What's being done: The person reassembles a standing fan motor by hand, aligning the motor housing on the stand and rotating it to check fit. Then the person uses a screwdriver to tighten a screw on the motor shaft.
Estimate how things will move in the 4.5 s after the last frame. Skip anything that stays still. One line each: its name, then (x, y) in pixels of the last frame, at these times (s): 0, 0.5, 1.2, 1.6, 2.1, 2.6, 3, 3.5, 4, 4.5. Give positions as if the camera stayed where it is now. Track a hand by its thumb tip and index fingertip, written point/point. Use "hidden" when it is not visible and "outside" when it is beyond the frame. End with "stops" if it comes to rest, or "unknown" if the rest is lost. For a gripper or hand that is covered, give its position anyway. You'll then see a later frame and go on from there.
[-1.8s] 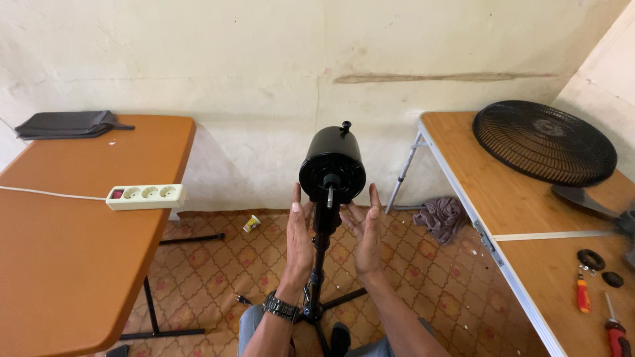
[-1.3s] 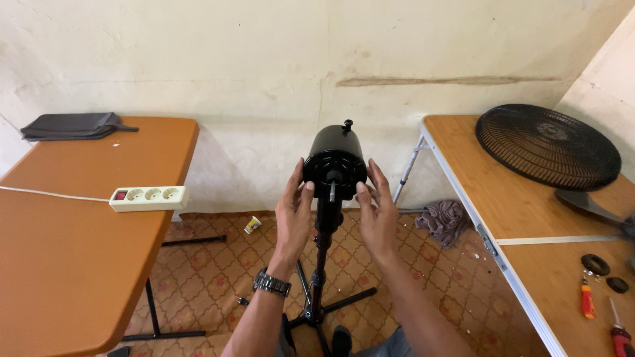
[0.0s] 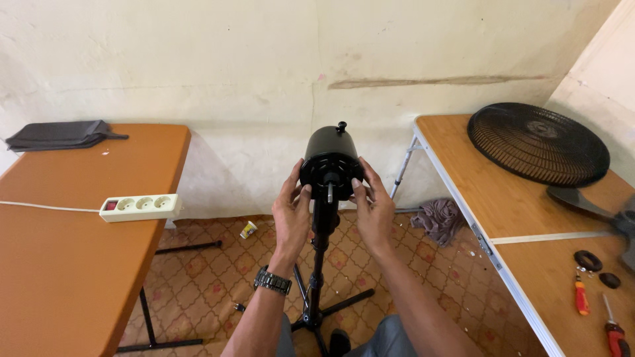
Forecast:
left hand: (309, 183)/(300, 155) (306, 187)/(292, 156) (309, 200)/(292, 174) (340, 222)/(337, 218) (386, 221)/(385, 216) (446, 232)/(443, 225) (488, 249)/(486, 243) (537, 261)/(533, 255) (556, 266)/(556, 259) (565, 262)/(565, 259)
right hand: (355, 180)/(361, 156) (353, 182)/(369, 154) (357, 192)/(366, 165) (377, 207)/(386, 186) (417, 221)/(428, 201) (477, 240)/(491, 222) (521, 263)/(537, 247) (579, 283)/(594, 270) (613, 323)/(624, 316) (604, 329)/(624, 316)

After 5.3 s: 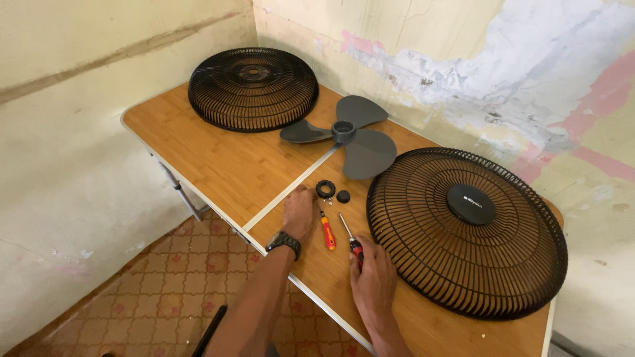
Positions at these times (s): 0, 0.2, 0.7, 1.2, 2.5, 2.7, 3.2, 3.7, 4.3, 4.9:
red and black screwdriver: (356, 248) (357, 249) (356, 252) (237, 321) outside outside outside outside outside outside
small silver screw: hidden hidden hidden (204, 251) (77, 326) (64, 334) (12, 356) outside outside outside
left hand: (315, 202)/(315, 198) (314, 205)/(315, 197) (288, 204)/(291, 205) (192, 251)/(209, 244) (61, 334)/(79, 318) (50, 342)/(70, 325) outside/(19, 346) outside outside outside
right hand: (353, 256)/(360, 236) (354, 256)/(360, 238) (354, 260)/(359, 232) (229, 330)/(227, 296) outside outside outside outside outside outside

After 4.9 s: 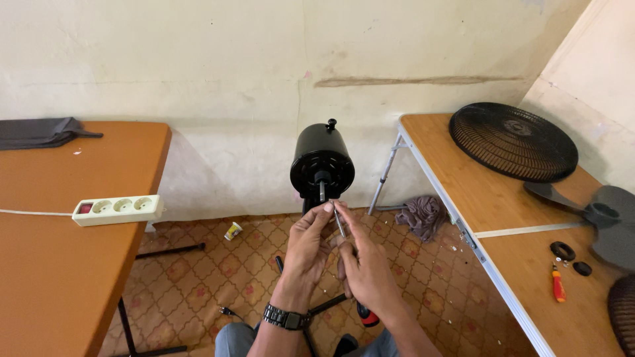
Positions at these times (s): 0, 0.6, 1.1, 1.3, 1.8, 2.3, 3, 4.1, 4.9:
red and black screwdriver: (351, 266) (348, 243) (341, 230) (340, 227) (341, 227) (341, 225) (339, 216) (336, 212) (336, 212)
small silver screw: (332, 203) (331, 181) (324, 170) (324, 168) (326, 168) (324, 165) stops
left hand: (327, 207)/(337, 205) (310, 202)/(316, 199) (309, 197)/(312, 201) (309, 195)/(312, 201) (310, 194)/(312, 200) (311, 196)/(313, 201) (310, 194)/(308, 198) (315, 156)/(316, 143) (318, 157)/(317, 143)
right hand: (340, 243)/(336, 199) (337, 218)/(333, 182) (331, 205)/(327, 172) (331, 203)/(327, 169) (331, 203)/(327, 169) (331, 194)/(326, 167) (331, 186)/(325, 164) (333, 181)/(328, 161) (335, 181)/(329, 164)

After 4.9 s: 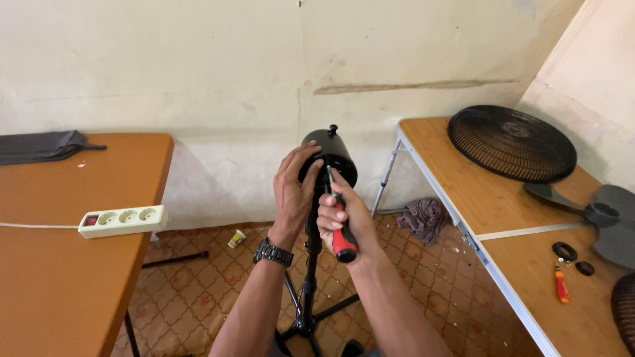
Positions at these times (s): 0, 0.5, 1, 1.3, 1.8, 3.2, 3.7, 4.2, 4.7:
right hand: (335, 185)/(329, 168) (336, 179)/(331, 187) (337, 178)/(330, 186) (335, 177)/(323, 181) (334, 172)/(325, 177) (331, 170)/(320, 171) (333, 168)/(323, 175) (330, 167)/(321, 170) (331, 168)/(320, 170)

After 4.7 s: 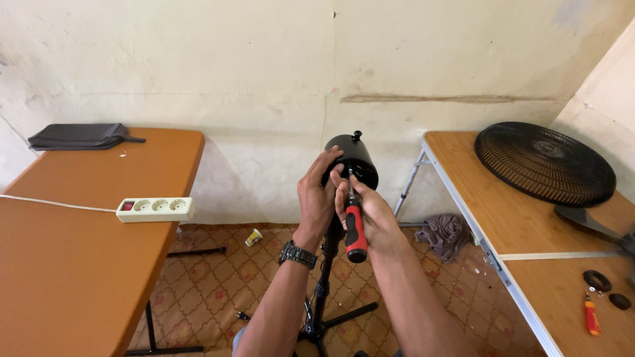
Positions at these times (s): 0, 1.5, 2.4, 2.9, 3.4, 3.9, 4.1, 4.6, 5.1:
left hand: (340, 168)/(339, 153) (341, 168)/(339, 152) (335, 225)/(340, 225) (349, 223)/(339, 224) (353, 221)/(341, 227) (355, 221)/(356, 222) (355, 220)/(359, 221) (345, 209)/(358, 224) (343, 209)/(370, 214)
right hand: (354, 175)/(343, 176) (354, 174)/(337, 172) (355, 178)/(339, 175) (356, 178)/(335, 176) (365, 184)/(340, 186) (384, 228)/(383, 209) (348, 281)/(368, 259) (354, 266)/(361, 255) (346, 268)/(370, 258)

